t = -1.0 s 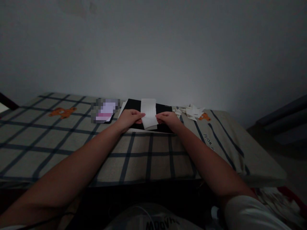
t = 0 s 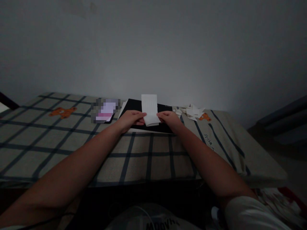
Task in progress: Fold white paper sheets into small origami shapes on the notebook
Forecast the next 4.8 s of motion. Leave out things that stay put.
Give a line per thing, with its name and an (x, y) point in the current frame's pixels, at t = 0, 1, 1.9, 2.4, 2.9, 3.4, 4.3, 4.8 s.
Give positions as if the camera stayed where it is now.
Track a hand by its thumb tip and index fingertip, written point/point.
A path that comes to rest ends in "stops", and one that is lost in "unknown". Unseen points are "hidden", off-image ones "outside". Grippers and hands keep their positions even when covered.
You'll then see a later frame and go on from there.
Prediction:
white paper sheet: (150, 110) (150, 107) (151, 105) (152, 104) (154, 115) (153, 126) (155, 131) (156, 132)
left hand: (146, 115)/(146, 117) (146, 116)/(146, 119) (147, 118)/(146, 120) (145, 115)/(146, 116) (144, 119)/(145, 120) (148, 119)/(147, 122) (149, 119)/(148, 123) (149, 120)/(150, 122)
right hand: (156, 115)/(156, 117) (157, 114)/(156, 116) (156, 114)/(157, 117) (156, 114)/(157, 118) (157, 115)/(155, 114) (154, 118)/(152, 119) (153, 122)/(155, 125) (152, 120)/(152, 122)

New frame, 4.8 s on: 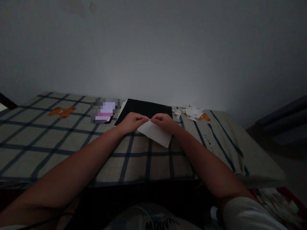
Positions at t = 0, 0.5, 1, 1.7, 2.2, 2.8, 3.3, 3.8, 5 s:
white paper sheet: (155, 132) (154, 128) (153, 130) (150, 129) (148, 128) (148, 129) (150, 126) (151, 125) (154, 132)
left hand: (149, 120)/(149, 122) (146, 117)/(146, 119) (147, 120)/(148, 121) (146, 122)/(146, 122) (145, 121)/(145, 122) (147, 122)/(146, 122) (142, 119)/(143, 120) (140, 117)/(142, 118) (148, 123)/(148, 123)
right hand: (151, 120)/(151, 122) (155, 120)/(155, 122) (154, 122)/(153, 124) (155, 123)/(154, 123) (158, 121)/(157, 122) (155, 122)/(154, 122) (160, 119)/(158, 121) (162, 120)/(160, 121) (151, 122)/(150, 123)

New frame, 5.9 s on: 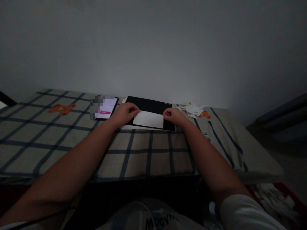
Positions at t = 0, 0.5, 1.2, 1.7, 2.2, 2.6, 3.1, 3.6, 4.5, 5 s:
left hand: (139, 112)/(139, 113) (143, 115)/(141, 116) (147, 121)/(149, 117) (147, 123)/(148, 118) (146, 124)/(147, 119) (146, 121)/(146, 120) (146, 123)/(146, 119) (146, 121)/(146, 120) (143, 116)/(143, 116) (144, 115)/(142, 115)
right hand: (165, 117)/(163, 118) (161, 115)/(158, 115) (160, 116)/(159, 118) (152, 122)/(153, 118) (154, 122)/(153, 121) (155, 122)/(154, 121) (155, 124)/(153, 122) (155, 120)/(154, 122) stops

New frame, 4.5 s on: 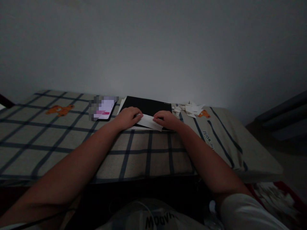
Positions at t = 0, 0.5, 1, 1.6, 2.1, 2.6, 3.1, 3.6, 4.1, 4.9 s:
white paper sheet: (149, 122) (148, 125) (144, 123) stops
right hand: (154, 120)/(153, 122) (153, 121)/(153, 123) (149, 124)/(149, 125) (150, 125)/(147, 124) (152, 123)/(148, 125) (153, 121)/(149, 121) (151, 122)/(147, 121) stops

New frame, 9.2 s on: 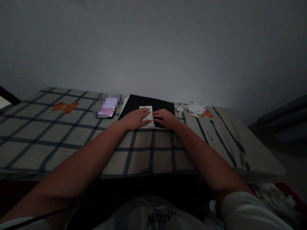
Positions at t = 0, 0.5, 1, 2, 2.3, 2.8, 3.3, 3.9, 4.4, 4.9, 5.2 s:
right hand: (154, 120)/(151, 118) (154, 122)/(150, 118) (154, 122)/(151, 117) (153, 119)/(150, 116) (153, 118)/(150, 113) (151, 116)/(149, 110) (153, 122)/(150, 118) (153, 124)/(150, 118) stops

